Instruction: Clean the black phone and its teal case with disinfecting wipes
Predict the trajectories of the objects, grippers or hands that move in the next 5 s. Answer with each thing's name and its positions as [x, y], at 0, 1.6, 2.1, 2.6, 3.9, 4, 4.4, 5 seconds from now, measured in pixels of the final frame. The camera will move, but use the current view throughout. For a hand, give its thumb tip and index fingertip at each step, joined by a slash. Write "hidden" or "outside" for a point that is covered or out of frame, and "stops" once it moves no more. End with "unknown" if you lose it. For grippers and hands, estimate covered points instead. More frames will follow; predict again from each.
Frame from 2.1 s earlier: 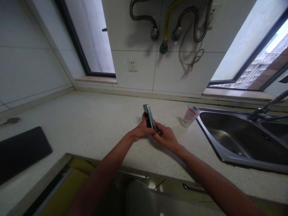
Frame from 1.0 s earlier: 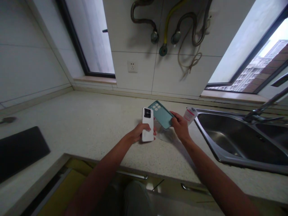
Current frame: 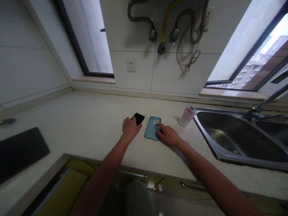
white and pink squeeze tube: [187, 116] [187, 116] [192, 115] [196, 115] [184, 115] stops
white disinfecting wipe: [166, 131] [166, 131] [166, 131] [166, 131] [161, 119] [162, 119] [163, 119] [158, 125]
left hand: [141, 124]/[134, 118] [153, 127]/[154, 130] [152, 126]/[153, 128] [153, 125]/[154, 126] [160, 114]/[159, 117] [158, 113]/[157, 113] [160, 111]/[163, 112] [161, 117]/[163, 116]
right hand: [158, 131]/[156, 126] [173, 117]/[172, 117] unknown

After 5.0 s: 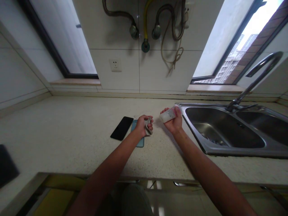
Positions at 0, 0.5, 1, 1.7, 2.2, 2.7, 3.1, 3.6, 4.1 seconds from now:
white and pink squeeze tube: [170, 115] [168, 113] [164, 113] [165, 114] [170, 112] [172, 111] [177, 111] [164, 118] [167, 117]
white disinfecting wipe: [148, 126] [148, 135] hidden hidden hidden [149, 123] [148, 121] [148, 121] [150, 123]
left hand: [150, 118]/[152, 117] [159, 115]/[159, 121] unknown
right hand: [176, 106]/[171, 109] [171, 106]/[167, 107] [162, 110]/[159, 110] [164, 110]/[161, 112] [178, 107]/[173, 108] [180, 108]/[174, 110] [179, 106]/[176, 107] [155, 120]/[159, 115] [157, 118]/[162, 114]

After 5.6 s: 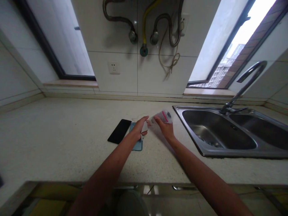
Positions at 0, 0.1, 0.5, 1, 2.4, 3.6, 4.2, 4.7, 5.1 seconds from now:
teal phone case: [137, 141] [137, 141] [137, 141] [137, 141] [137, 141] [147, 132] [144, 132] [146, 140] [146, 139]
white and pink squeeze tube: [161, 118] [162, 117] [166, 117] [173, 115] [170, 117] stops
white disinfecting wipe: [144, 127] [145, 131] [147, 126] [148, 122] [148, 124] [148, 122] [147, 123] [148, 132] [165, 116]
left hand: [148, 116]/[149, 122] [152, 117]/[151, 123] [156, 117]/[155, 124] [153, 119]/[154, 122] [145, 116]/[145, 116] [144, 115]/[141, 113] [143, 112]/[152, 115] [145, 116]/[153, 120] [145, 115]/[153, 119]
right hand: [155, 117]/[157, 119] [155, 118]/[156, 119] [159, 116]/[160, 117] [165, 115]/[169, 118] [151, 120]/[154, 125] [149, 122]/[150, 125] [150, 121]/[150, 124] [148, 122]/[148, 124] [172, 113]/[170, 116]

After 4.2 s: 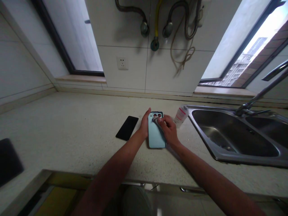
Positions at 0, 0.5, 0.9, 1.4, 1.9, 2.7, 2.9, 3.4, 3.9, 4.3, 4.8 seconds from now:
teal phone case: [156, 131] [157, 139] [157, 138] [158, 141] [153, 130] [152, 119] [150, 120] [150, 120] [152, 122] [160, 130] [161, 132]
white disinfecting wipe: [157, 121] [157, 130] [178, 115] [152, 122] [149, 137] [150, 123] [147, 126] [150, 127] [151, 128] [159, 118] [158, 117]
left hand: [152, 110]/[162, 114] [154, 114]/[162, 118] [154, 113]/[162, 117] [151, 112]/[159, 116] [149, 113]/[154, 114] [146, 110]/[156, 114] [143, 110]/[154, 113] [142, 109]/[153, 114] [146, 108]/[157, 115] [155, 113]/[166, 123] [157, 114]/[169, 124]
right hand: [160, 119]/[159, 123] [158, 120]/[156, 122] [186, 112]/[183, 115] [152, 130]/[147, 131] [148, 144]/[152, 146] [148, 137]/[146, 132] [151, 135]/[146, 134] [156, 132]/[154, 134] [156, 131]/[154, 133] [162, 119]/[161, 120] [161, 119]/[159, 119]

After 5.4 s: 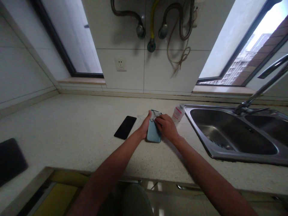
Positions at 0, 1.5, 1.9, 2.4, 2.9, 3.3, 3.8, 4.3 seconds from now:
teal phone case: [154, 127] [154, 126] [151, 121] [147, 119] [145, 117] [147, 118] [150, 124] [150, 123]
white disinfecting wipe: [155, 116] [156, 116] [148, 128] [148, 125] [154, 123] [161, 118] [150, 119] [151, 117]
left hand: [150, 112]/[161, 118] [151, 112]/[161, 118] [145, 109]/[156, 116] [140, 107]/[151, 113] [144, 110]/[148, 107] [146, 113]/[148, 108] [146, 109]/[157, 112] [142, 109]/[156, 111]
right hand: [156, 121]/[154, 122] [157, 122]/[157, 125] [148, 134]/[150, 137] [145, 137]/[150, 136] [152, 127]/[153, 128] [159, 117]/[162, 120] [149, 127]/[146, 125] [149, 127]/[145, 122]

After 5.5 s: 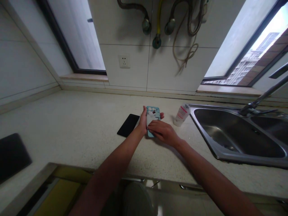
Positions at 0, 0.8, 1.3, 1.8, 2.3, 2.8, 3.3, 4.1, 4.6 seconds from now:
teal phone case: [153, 121] [149, 118] [153, 120] [156, 122] [157, 128] [159, 132] [156, 125] [153, 121] [154, 122]
white disinfecting wipe: [152, 120] [154, 122] [161, 118] [163, 112] [161, 109] [154, 111] [151, 117] [155, 134] [158, 122]
left hand: [144, 107]/[159, 110] [139, 108]/[153, 107] [142, 107]/[157, 109] [149, 108]/[163, 112] [155, 111]/[167, 118] [156, 112]/[170, 122] [150, 109]/[162, 113] [144, 109]/[157, 110] [146, 108]/[159, 109]
right hand: [151, 132]/[145, 130] [158, 129]/[157, 129] [160, 120]/[161, 123] [162, 119]/[162, 114] [163, 117]/[163, 112] [163, 119]/[157, 114] [156, 127]/[149, 126] [160, 129]/[159, 132] [163, 121]/[161, 122]

